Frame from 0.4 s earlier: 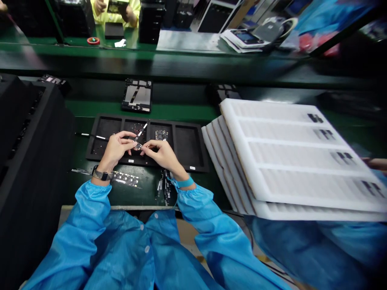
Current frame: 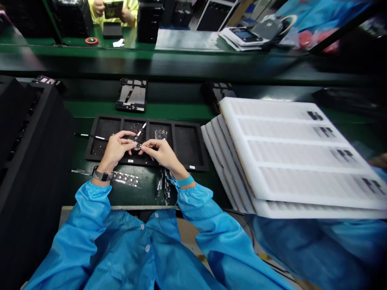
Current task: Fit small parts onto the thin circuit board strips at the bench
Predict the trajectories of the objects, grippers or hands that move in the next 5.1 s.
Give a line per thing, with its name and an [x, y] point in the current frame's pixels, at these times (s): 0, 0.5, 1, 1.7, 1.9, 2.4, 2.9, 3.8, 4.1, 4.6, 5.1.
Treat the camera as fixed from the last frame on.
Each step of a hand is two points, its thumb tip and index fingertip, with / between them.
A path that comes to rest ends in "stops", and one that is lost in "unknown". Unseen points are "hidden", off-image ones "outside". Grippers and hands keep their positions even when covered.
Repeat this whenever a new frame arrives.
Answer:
thin circuit board strip with flex cable: [140, 135] [141, 134] [143, 135] [117, 94] [112, 91] [110, 95] [82, 97] stops
left hand: [140, 145]/[136, 136] [141, 145]/[136, 139] [140, 145]/[134, 140] [107, 105]/[108, 99] [100, 93]/[106, 92] [101, 105]/[106, 102] [134, 186]/[138, 178] [135, 183]/[134, 181] stops
right hand: [140, 146]/[139, 150] [140, 148]/[141, 150] [140, 147]/[139, 150] [153, 133]/[152, 137] [154, 132]/[152, 136] [154, 135]/[152, 131] [151, 138]/[152, 135] [146, 141]/[147, 137] [148, 141]/[148, 137] [145, 143]/[146, 140] [145, 143]/[144, 141]

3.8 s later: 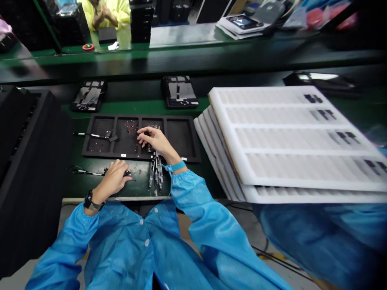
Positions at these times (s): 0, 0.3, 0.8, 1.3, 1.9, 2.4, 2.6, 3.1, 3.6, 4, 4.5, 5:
thin circuit board strip with flex cable: hidden hidden [92, 173] [92, 174] [117, 144] [128, 152] [129, 152] [131, 153] [130, 153] [130, 151] [129, 153] [125, 152]
left hand: [130, 177]/[129, 175] [130, 177]/[128, 176] [130, 177]/[129, 176] [130, 176]/[128, 177] [129, 143]/[127, 141] [132, 137]/[129, 137] [133, 138]/[130, 137] [134, 138]/[130, 139] [132, 138]/[128, 138] [132, 138]/[128, 139] [135, 140]/[130, 140] [126, 139]/[122, 138]
right hand: [137, 136]/[138, 133] [138, 136]/[139, 133] [135, 138]/[138, 135] [135, 137]/[136, 137] [136, 135]/[139, 140] [134, 139]/[136, 141] [134, 140]/[135, 143] [134, 142]/[134, 144] [133, 141]/[133, 144] [132, 142]/[132, 144] [131, 143]/[133, 146] [126, 142]/[129, 145]

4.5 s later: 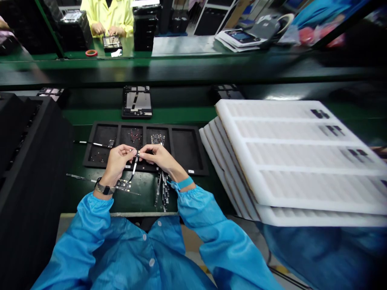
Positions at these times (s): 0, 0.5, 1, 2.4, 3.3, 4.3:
thin circuit board strip with flex cable: [135, 165] [124, 167] [92, 141] [91, 143] [108, 150] [113, 159]
left hand: [142, 151]/[135, 151] [132, 150]/[127, 148] [97, 137]/[92, 133] [117, 142]/[111, 140] [129, 148]/[122, 146] [126, 146]/[121, 141]
right hand: [137, 155]/[138, 157] [132, 153]/[134, 156] [134, 133]/[132, 132] [128, 149]/[128, 151] [132, 150]/[132, 153] [138, 149]/[140, 148]

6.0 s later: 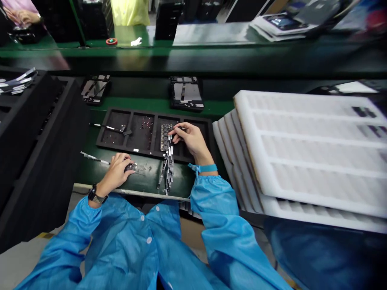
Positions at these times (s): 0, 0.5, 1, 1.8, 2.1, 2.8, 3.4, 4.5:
thin circuit board strip with flex cable: hidden [100, 170] [99, 168] [100, 168] [132, 157] [149, 156] [154, 155] [147, 159]
left hand: [133, 169]/[134, 164] [132, 169]/[133, 165] [134, 169]/[132, 169] [134, 168]/[132, 169] [136, 153]/[135, 159] [154, 136]/[149, 136] [154, 138]/[150, 138] [159, 141]/[152, 144]
right hand: [172, 128]/[175, 128] [173, 125]/[172, 129] [172, 125]/[170, 129] [169, 127]/[171, 133] [166, 130]/[166, 135] [158, 136]/[159, 141] [154, 140]/[157, 142] [154, 142]/[154, 145]

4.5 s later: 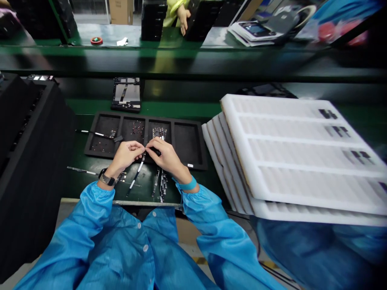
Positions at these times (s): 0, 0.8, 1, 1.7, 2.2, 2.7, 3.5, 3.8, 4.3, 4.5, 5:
thin circuit board strip with flex cable: [140, 168] [144, 168] [142, 170] [141, 170] [120, 151] [88, 151] [99, 141] [101, 135] [111, 135] stops
left hand: [150, 148]/[144, 151] [147, 148]/[144, 146] [148, 150]/[145, 148] [146, 151]/[141, 148] [111, 147]/[108, 143] [82, 160]/[78, 155] [93, 150]/[89, 142] [100, 143]/[94, 138] [114, 140]/[107, 138] stops
right hand: [146, 149]/[146, 152] [146, 149]/[148, 151] [145, 152]/[147, 153] [141, 151]/[145, 153] [139, 134]/[136, 132] [132, 130]/[131, 131] [128, 130]/[129, 131] [125, 133]/[126, 134] [117, 146]/[118, 147] stops

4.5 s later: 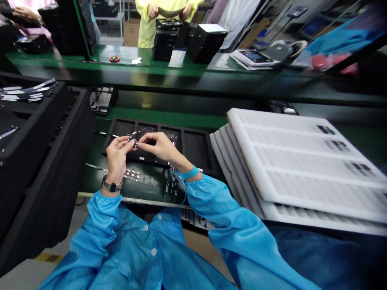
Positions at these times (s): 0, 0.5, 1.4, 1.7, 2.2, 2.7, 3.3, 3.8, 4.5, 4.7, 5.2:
thin circuit board strip with flex cable: hidden hidden hidden hidden hidden hidden [106, 169] [106, 173] [105, 175] [104, 175] [152, 157]
left hand: [136, 139]/[128, 138] [138, 140]/[130, 139] [143, 144]/[134, 141] [142, 135]/[134, 132] unknown
right hand: [138, 145]/[138, 147] [139, 145]/[140, 148] [142, 148]/[142, 148] [154, 140]/[149, 136] [191, 139]/[186, 144] [191, 140]/[186, 143] [184, 139]/[182, 142] [168, 137]/[167, 141] [166, 139]/[165, 144] [165, 141]/[165, 145] [163, 144]/[162, 148]

